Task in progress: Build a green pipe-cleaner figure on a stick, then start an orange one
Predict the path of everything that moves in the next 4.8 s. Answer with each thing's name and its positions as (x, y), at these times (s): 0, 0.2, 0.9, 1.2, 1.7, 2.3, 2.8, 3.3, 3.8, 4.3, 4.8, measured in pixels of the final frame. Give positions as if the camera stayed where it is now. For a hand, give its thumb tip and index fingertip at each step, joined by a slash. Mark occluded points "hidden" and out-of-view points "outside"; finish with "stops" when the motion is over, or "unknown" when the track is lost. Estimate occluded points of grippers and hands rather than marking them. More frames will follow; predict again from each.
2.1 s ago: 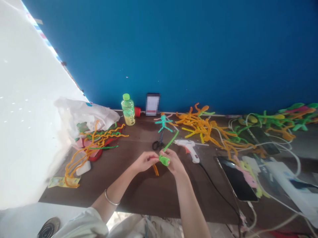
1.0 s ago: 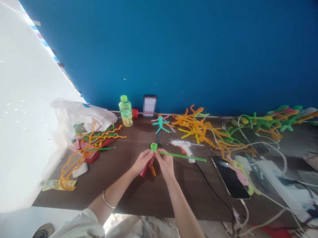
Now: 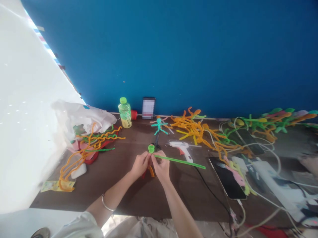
green-headed pipe-cleaner figure with pink legs: (151, 153) (152, 152) (141, 142) (143, 143) (152, 149) (153, 149) (153, 149) (148, 145) (137, 139) (136, 141) (141, 143)
short folded orange pipe cleaner: (152, 172) (152, 172) (150, 168) (152, 159) (150, 159) (153, 157) (150, 157) (151, 153) (153, 175) stops
white hot glue gun: (183, 148) (183, 148) (183, 148) (183, 148) (183, 148) (183, 148) (183, 148) (183, 148) (183, 147) (182, 146) (171, 144)
left hand: (150, 154)/(150, 162) (152, 154)/(153, 158) (141, 144)/(143, 144) (144, 146)/(145, 146) (151, 152)/(152, 152) (154, 160)/(154, 152) (150, 152)/(152, 152) (148, 151)/(149, 146) (138, 142)/(139, 141) (138, 142)/(140, 144) (142, 145)/(144, 147)
right hand: (152, 155)/(151, 156) (155, 153)/(154, 154) (149, 161)/(151, 164) (152, 155)/(153, 156) (151, 155)/(152, 154) (153, 154)/(153, 154) (151, 155)/(151, 155) (154, 155)/(154, 153) (179, 151)/(184, 148) (179, 151)/(186, 149) (167, 151)/(171, 149)

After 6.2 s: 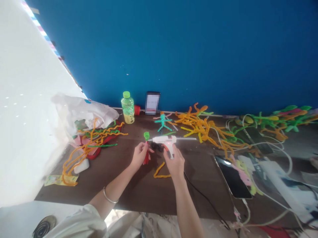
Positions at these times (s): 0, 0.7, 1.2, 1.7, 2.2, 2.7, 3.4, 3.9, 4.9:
short folded orange pipe cleaner: (158, 173) (158, 173) (158, 173) (158, 173) (158, 173) (158, 173) (158, 173) (158, 173) (148, 147)
white hot glue gun: (167, 141) (167, 141) (167, 141) (167, 142) (167, 142) (166, 142) (167, 142) (197, 147) (201, 151)
right hand: (166, 150)/(171, 143) (167, 150)/(170, 144) (168, 150)/(170, 144) (166, 150)/(171, 144) (167, 150)/(169, 144) (167, 150)/(169, 144) (167, 150)/(171, 143) (189, 150)/(199, 150) (154, 151)/(154, 152)

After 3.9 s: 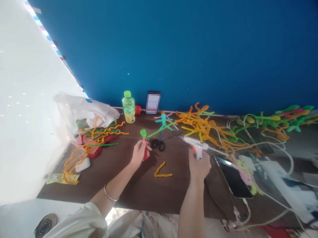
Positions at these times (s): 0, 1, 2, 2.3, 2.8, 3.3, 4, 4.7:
green-headed pipe-cleaner figure with pink legs: (144, 139) (147, 140) (151, 141) (152, 141) stops
short folded orange pipe cleaner: (159, 173) (149, 146) (151, 146) stops
left hand: (145, 141)/(147, 144) (148, 142)/(149, 144) (152, 145)/(152, 146) (154, 148)/(152, 146) (152, 146)/(154, 147) (150, 144)/(154, 148) (149, 143)/(150, 152) (148, 142)/(152, 152)
right hand: (190, 149)/(200, 149) (155, 150)/(155, 151) stops

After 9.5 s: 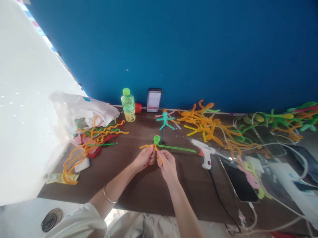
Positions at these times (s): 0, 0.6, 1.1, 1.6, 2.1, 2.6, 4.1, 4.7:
green-headed pipe-cleaner figure with pink legs: (156, 144) (156, 144) (156, 145) (158, 144) (160, 148) (161, 148) stops
short folded orange pipe cleaner: (154, 147) (154, 147) (155, 147) (155, 148) (156, 152) (156, 153) (158, 159) (158, 160)
left hand: (153, 145)/(153, 153) (154, 147)/(154, 154) (156, 148)/(153, 155) (154, 149)/(156, 150) (154, 154)/(158, 144) (156, 154)/(159, 145) (153, 152)/(157, 149) (151, 152)/(156, 150)

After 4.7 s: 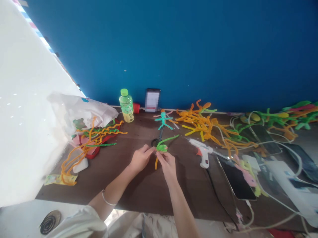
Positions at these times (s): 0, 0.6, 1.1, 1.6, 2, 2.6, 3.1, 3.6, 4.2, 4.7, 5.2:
green-headed pipe-cleaner figure with pink legs: (160, 150) (160, 150) (155, 146) (155, 145) (156, 145) (154, 145) (153, 144) (153, 144) (154, 144) (153, 145) (150, 147)
short folded orange pipe cleaner: (157, 159) (156, 159) (153, 150) (153, 149) (153, 147) (152, 147) (151, 146) (151, 146) (152, 146) (154, 148) (151, 150)
left hand: (149, 152)/(154, 149) (150, 152)/(155, 148) (151, 149)/(153, 151) (154, 149)/(157, 150) (152, 147)/(151, 156) (151, 145)/(153, 153) (150, 144)/(151, 152) (151, 145)/(150, 152) (152, 145)/(151, 151) (145, 141)/(147, 140) (150, 148)/(149, 140)

